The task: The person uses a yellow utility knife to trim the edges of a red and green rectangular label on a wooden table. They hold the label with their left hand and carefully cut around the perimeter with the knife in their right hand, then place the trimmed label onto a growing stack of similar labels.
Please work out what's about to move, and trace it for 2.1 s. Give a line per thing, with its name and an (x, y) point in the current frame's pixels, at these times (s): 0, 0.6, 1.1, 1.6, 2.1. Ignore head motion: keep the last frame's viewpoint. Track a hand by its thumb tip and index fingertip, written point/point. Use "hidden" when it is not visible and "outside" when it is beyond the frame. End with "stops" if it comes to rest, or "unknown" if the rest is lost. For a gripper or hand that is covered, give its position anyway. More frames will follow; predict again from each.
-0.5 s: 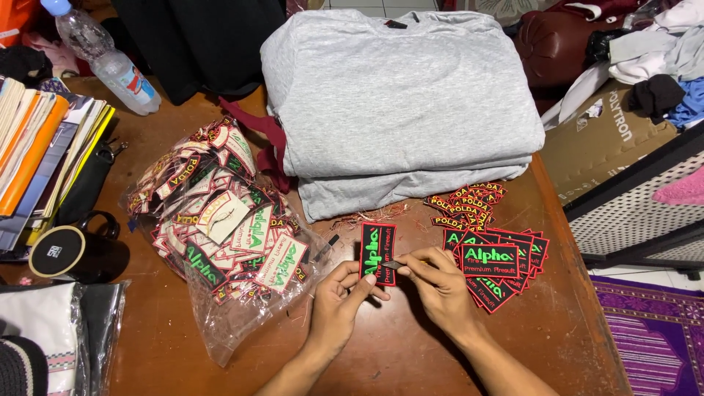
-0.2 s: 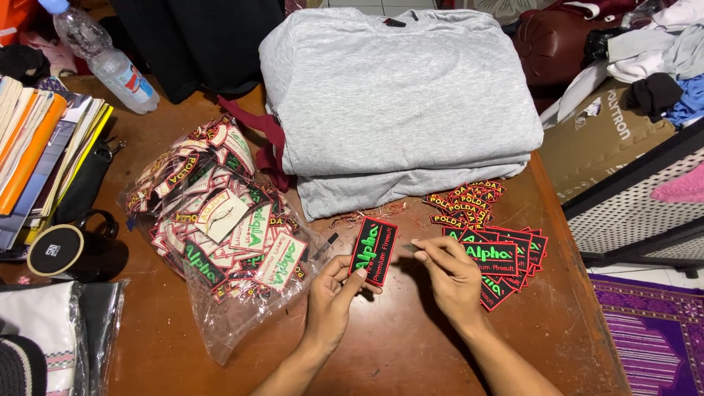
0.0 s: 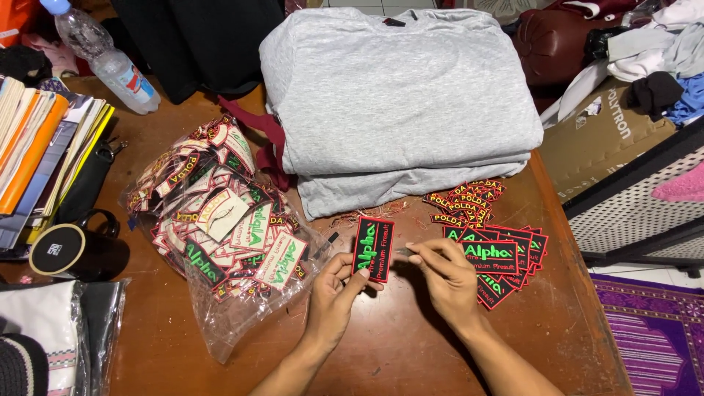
red and green Alpha label: (372, 249) (369, 255) (374, 251) (371, 266) (376, 308)
small yellow utility knife: (408, 252) (395, 271) (389, 265) (392, 277) (395, 328)
left hand: (369, 271)/(370, 264) (361, 264)/(362, 271) (371, 269)/(359, 246) (376, 278)/(372, 264) (382, 317)/(386, 314)
right hand: (413, 258)/(410, 246) (395, 274)/(391, 265) (395, 271)/(391, 259) (397, 276)/(395, 263) (403, 334)/(404, 316)

